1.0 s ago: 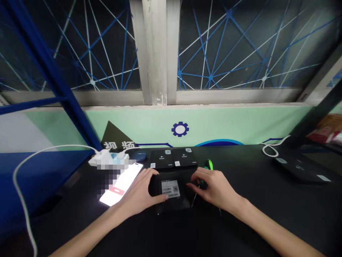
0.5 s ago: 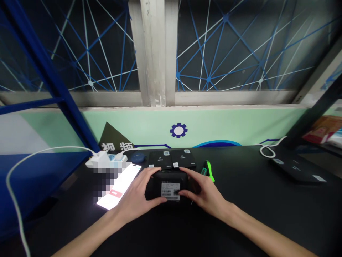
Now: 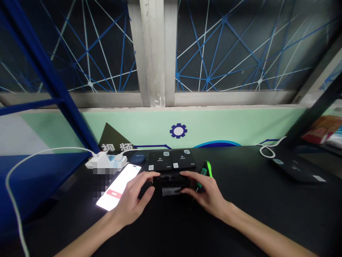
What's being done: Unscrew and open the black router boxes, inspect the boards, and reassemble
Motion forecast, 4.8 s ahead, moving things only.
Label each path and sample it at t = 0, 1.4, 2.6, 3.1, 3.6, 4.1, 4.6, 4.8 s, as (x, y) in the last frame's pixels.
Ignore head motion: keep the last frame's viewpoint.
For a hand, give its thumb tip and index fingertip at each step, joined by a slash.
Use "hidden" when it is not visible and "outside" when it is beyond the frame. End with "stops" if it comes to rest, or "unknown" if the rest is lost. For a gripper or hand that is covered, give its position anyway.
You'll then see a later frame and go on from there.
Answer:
black router box: (171, 183) (169, 189) (164, 202) (171, 192) (172, 193) (180, 182) (183, 163) (182, 161)
black router box: (160, 161) (160, 161) (160, 161) (160, 161) (160, 161) (159, 163) (157, 168) (157, 168)
left hand: (152, 185)/(158, 176) (163, 201)/(164, 177) (161, 192)/(148, 189) (159, 187)/(146, 201) (147, 183)/(155, 167) (153, 185)/(157, 169) (155, 188)/(159, 172) (155, 190)/(159, 175)
right hand: (184, 192)/(182, 174) (189, 188)/(184, 186) (188, 192)/(186, 195) (183, 199)/(178, 185) (172, 216)/(171, 180) (179, 198)/(180, 175) (183, 175)/(185, 158) (183, 174)/(181, 154)

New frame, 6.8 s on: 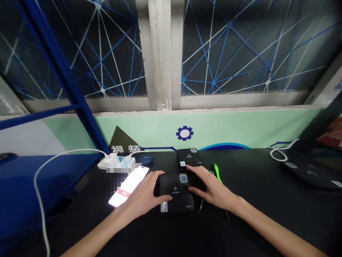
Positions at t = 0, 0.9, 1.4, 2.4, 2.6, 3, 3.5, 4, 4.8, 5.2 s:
black router box: (176, 192) (177, 184) (177, 192) stops
lime green and black screwdriver: (217, 176) (217, 176) (217, 176) (217, 176) (217, 176) (217, 176) (219, 188) (219, 181) (207, 161) (197, 159)
left hand: (170, 195)/(165, 175) (164, 184)/(169, 178) (171, 203)/(174, 184) (171, 207)/(172, 176) stops
right hand: (191, 188)/(186, 166) (194, 189)/(190, 177) (194, 202)/(189, 192) (204, 173)/(202, 174) (203, 175)/(205, 179) (200, 179)/(209, 189) (210, 169)/(217, 178) (214, 174)/(223, 178) (210, 163)/(206, 161) (198, 161)/(196, 163)

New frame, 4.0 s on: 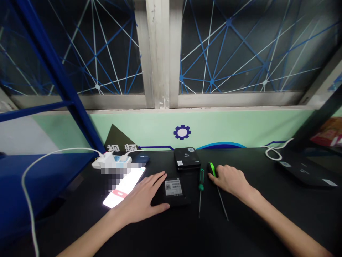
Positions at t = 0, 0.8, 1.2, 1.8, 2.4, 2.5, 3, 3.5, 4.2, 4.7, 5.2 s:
lime green and black screwdriver: (216, 181) (205, 161) (194, 159) (186, 158) (187, 159) (187, 158) (185, 161) (188, 158) (189, 158) stops
right hand: (211, 173)/(220, 177) (207, 162)/(203, 160) (195, 160)/(193, 162) (182, 169)/(185, 165) (183, 169)/(185, 171) (184, 169)/(185, 172) (181, 173)/(183, 175) (184, 171)/(182, 174) stops

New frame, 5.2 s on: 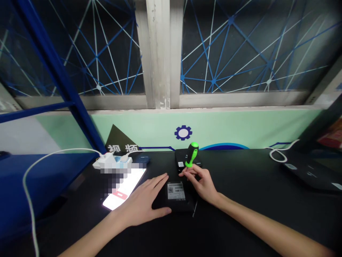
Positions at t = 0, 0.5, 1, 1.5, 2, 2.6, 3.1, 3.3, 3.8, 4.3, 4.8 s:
black router box: (176, 195) (176, 195) (177, 195) (177, 195) (177, 195) (177, 195) (177, 195) (177, 195) (176, 198) (172, 202) (172, 197)
lime green and black screwdriver: (191, 160) (189, 161) (192, 160) (190, 162) (191, 160) (200, 161) (213, 187) (212, 186) (210, 184) (212, 179) (213, 173)
left hand: (169, 210)/(170, 177) (170, 211)/(170, 177) (170, 211)/(170, 176) (170, 203)/(171, 177) (170, 203)/(171, 178) (170, 203)/(171, 178) (170, 203)/(171, 178) (170, 203)/(171, 178) (168, 197)/(167, 182) (162, 194)/(167, 183) (162, 188)/(163, 178)
right hand: (185, 172)/(183, 175) (184, 174)/(182, 175) (184, 173)/(187, 175) (182, 174)/(188, 175) (184, 172)/(184, 172) (191, 169)/(188, 172) (195, 173)/(191, 185) (195, 172)/(193, 186) (195, 170)/(194, 185) (196, 166)/(195, 181) (199, 164)/(200, 179)

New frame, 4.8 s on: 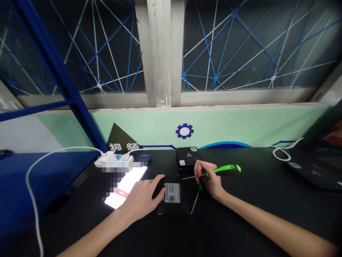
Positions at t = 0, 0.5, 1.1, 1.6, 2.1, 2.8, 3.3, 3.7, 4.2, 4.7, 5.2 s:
lime green and black screwdriver: (215, 171) (203, 161) (186, 163) (189, 162) (191, 161) (190, 161) (191, 162) (191, 161) (192, 162) stops
right hand: (201, 162)/(202, 178) (187, 156)/(193, 172) (173, 172)/(185, 178) (180, 177)/(183, 179) (181, 177)/(184, 180) (184, 175)/(178, 177) (183, 176)/(187, 179) (184, 175)/(183, 176) (186, 175)/(183, 176) (185, 175)/(185, 178) (185, 176)/(186, 179)

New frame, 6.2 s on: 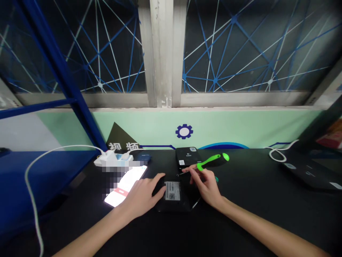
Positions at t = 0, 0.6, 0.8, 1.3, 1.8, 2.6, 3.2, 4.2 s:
black router box: (173, 194) (173, 194) (173, 194) (173, 194) (172, 198) (168, 211) (166, 210) (175, 200)
lime green and black screwdriver: (205, 163) (203, 170) (203, 169) (206, 181) (207, 181) (209, 168) (208, 169) (211, 163)
left hand: (165, 185)/(164, 175) (165, 186)/(164, 175) (165, 186)/(164, 175) (164, 186)/(164, 174) (164, 186)/(159, 182) (162, 191)/(149, 198) (159, 191)/(148, 208) (166, 187)/(164, 181)
right hand: (191, 170)/(185, 173) (188, 172)/(183, 173) (189, 171)/(184, 176) (188, 172)/(184, 177) (189, 171)/(185, 176) (193, 164)/(191, 173) (192, 164)/(190, 173) (194, 161)/(197, 173)

